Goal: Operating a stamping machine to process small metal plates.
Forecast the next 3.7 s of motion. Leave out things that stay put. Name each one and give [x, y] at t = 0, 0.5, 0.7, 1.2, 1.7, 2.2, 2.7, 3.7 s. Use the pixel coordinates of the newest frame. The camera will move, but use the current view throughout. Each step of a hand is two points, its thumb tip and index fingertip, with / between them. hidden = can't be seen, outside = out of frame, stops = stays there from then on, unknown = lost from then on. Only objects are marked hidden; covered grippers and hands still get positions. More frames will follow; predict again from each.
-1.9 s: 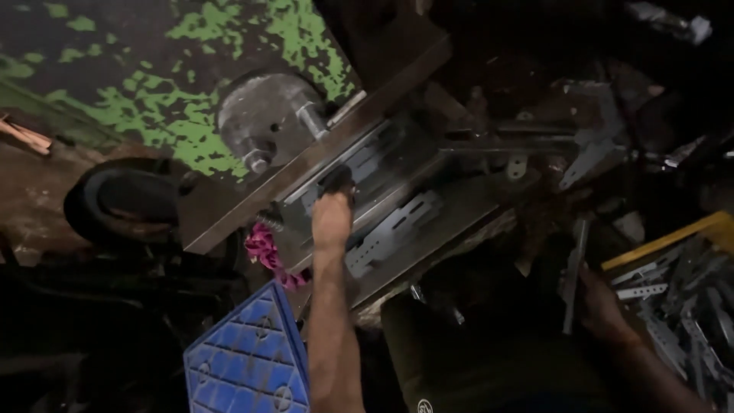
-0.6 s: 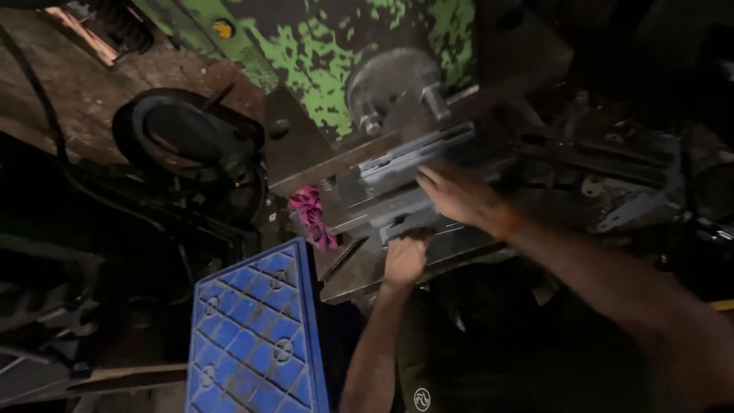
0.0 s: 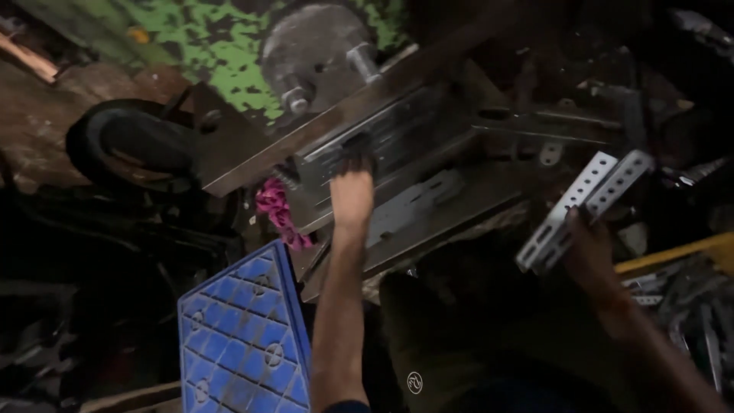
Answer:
bunch of perforated metal plates: [570, 211] [556, 256] [563, 260] [502, 201] [371, 181] [574, 224] [517, 275] [368, 205]
slotted metal plate: hidden hidden hidden hidden [398, 213] [352, 141] [337, 151] [360, 162]
left hand: [365, 175]/[364, 157] [394, 221]/[385, 199] [375, 221]/[374, 225] [382, 234]/[385, 213] [398, 238]/[397, 246] [344, 168]/[347, 152] [376, 219]/[369, 213] [383, 234]/[377, 227]
right hand: [566, 219]/[555, 215] [555, 253]/[540, 247] [566, 255]/[554, 251] [508, 196]/[514, 177] [397, 185]/[390, 172] [575, 236]/[566, 221] [513, 270]/[500, 267] [389, 198]/[382, 185]

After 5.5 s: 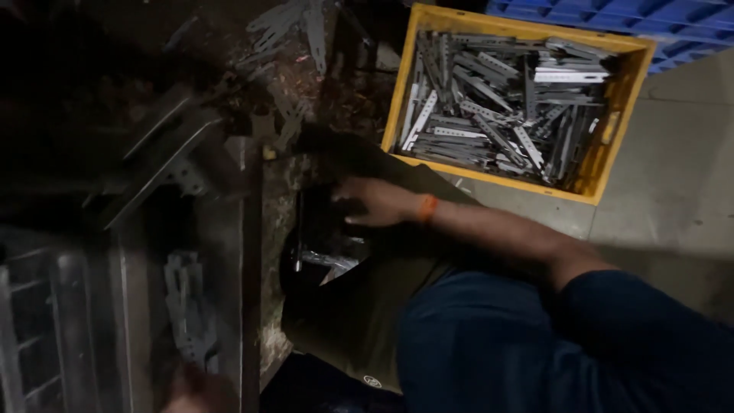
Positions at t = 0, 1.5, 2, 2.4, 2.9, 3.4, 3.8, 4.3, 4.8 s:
bunch of perforated metal plates: hidden hidden [36, 307] [147, 260] [271, 207] [381, 160] [379, 155] [309, 114] [79, 332]
slotted metal plate: hidden hidden hidden hidden [137, 348] [9, 299] [15, 315] stops
left hand: [208, 380]/[200, 380] [163, 333]/[164, 328] [206, 293]/[208, 293] unknown
right hand: [353, 221]/[338, 199] [314, 235]/[302, 223] unknown

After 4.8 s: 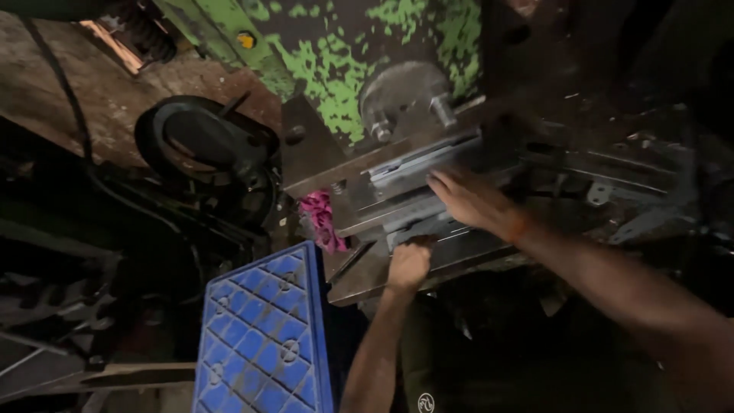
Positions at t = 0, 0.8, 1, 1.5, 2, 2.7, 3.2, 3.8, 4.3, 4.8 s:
bunch of perforated metal plates: [442, 201] [603, 312] [595, 312] [620, 293] [459, 218] [613, 242] [580, 307] [530, 247] [416, 202] [578, 273]
slotted metal plate: [427, 232] [413, 159] [418, 171] [418, 171] [418, 171] hidden hidden hidden hidden hidden
slotted metal plate: hidden hidden hidden hidden [427, 232] [405, 165] [411, 160] [414, 163] [417, 166] hidden
left hand: [427, 253]/[427, 254] [409, 178]/[410, 166] [428, 210]/[423, 196] [410, 238]/[414, 234] [429, 247]/[426, 253] [402, 191]/[404, 181] [426, 230]/[422, 219] [427, 239]/[421, 229] [426, 241]/[421, 235] [408, 243]/[404, 241]
right hand: [445, 195]/[431, 180] [608, 306]/[589, 300] [590, 310]/[572, 304] [595, 291]/[594, 295] [487, 218]/[478, 195] [592, 264]/[588, 242] [569, 307]/[555, 301] [532, 249]/[545, 234] [438, 208]/[431, 192] [575, 306]/[585, 286]

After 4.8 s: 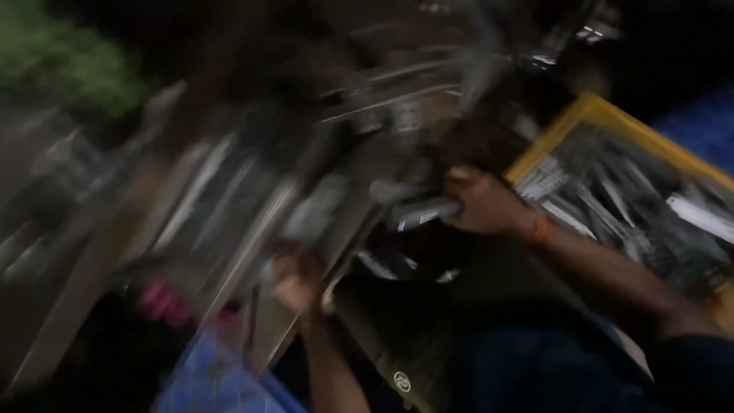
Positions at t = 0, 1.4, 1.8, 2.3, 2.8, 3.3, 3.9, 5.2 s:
bunch of perforated metal plates: hidden hidden [243, 243] [190, 231] [217, 190] [241, 211] [269, 235] [383, 158]
slotted metal plate: hidden hidden hidden hidden [302, 217] [281, 232] [228, 246] [222, 213]
left hand: [279, 254]/[272, 258] [287, 281]/[277, 284] [236, 295]/[214, 272] [246, 259]/[219, 247] [281, 269]/[282, 264] [282, 276]/[280, 272] [244, 310]/[226, 289] [273, 271]/[275, 272]
right hand: [445, 216]/[440, 193] [593, 224]/[602, 199] [437, 245]/[429, 222] [435, 232]/[428, 218] [435, 240]/[427, 223] [291, 249]/[278, 229] [279, 254]/[274, 235] [378, 196]/[387, 180]

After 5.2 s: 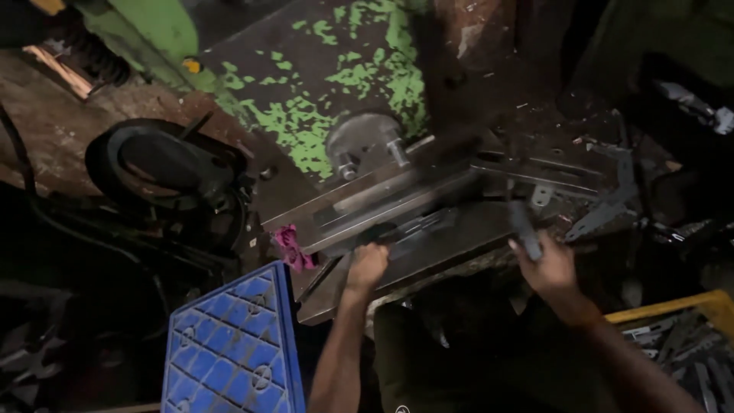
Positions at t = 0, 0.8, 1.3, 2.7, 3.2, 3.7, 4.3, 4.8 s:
bunch of perforated metal plates: [524, 227] [396, 229] [547, 314] [386, 208] [549, 256] [529, 309] [503, 242] [383, 215]
slotted metal plate: hidden [388, 246] [380, 169] [377, 178] hidden hidden hidden hidden
slotted metal plate: hidden hidden hidden [394, 244] [372, 178] [374, 170] [372, 174] [371, 178]
left hand: [384, 254]/[383, 257] [384, 260]/[387, 244] [377, 192]/[377, 184] [394, 262]/[394, 268] [367, 200]/[368, 189] [397, 226]/[396, 212] [391, 245]/[390, 237] [389, 250]/[386, 245]
right hand: [517, 243]/[530, 236] [420, 223]/[414, 211] [553, 301]/[536, 297] [400, 207]/[395, 197] [532, 274]/[530, 264] [530, 306]/[512, 299] [499, 244]/[513, 233] [395, 215]/[391, 202]

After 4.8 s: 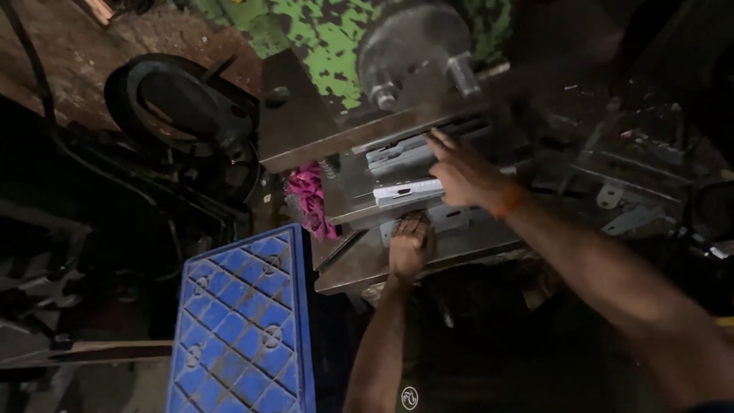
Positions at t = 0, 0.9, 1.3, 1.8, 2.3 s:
bunch of perforated metal plates: [422, 189] outside hidden hidden hidden
slotted metal plate: hidden hidden hidden [441, 226] [428, 204]
left hand: [431, 229]/[428, 224] [407, 240]/[399, 251] [422, 243]/[418, 238] [418, 251]/[414, 240] [400, 226]/[410, 205]
right hand: [444, 193]/[442, 178] outside [631, 391]/outside [646, 403]/[655, 411] [544, 312]/[552, 303]

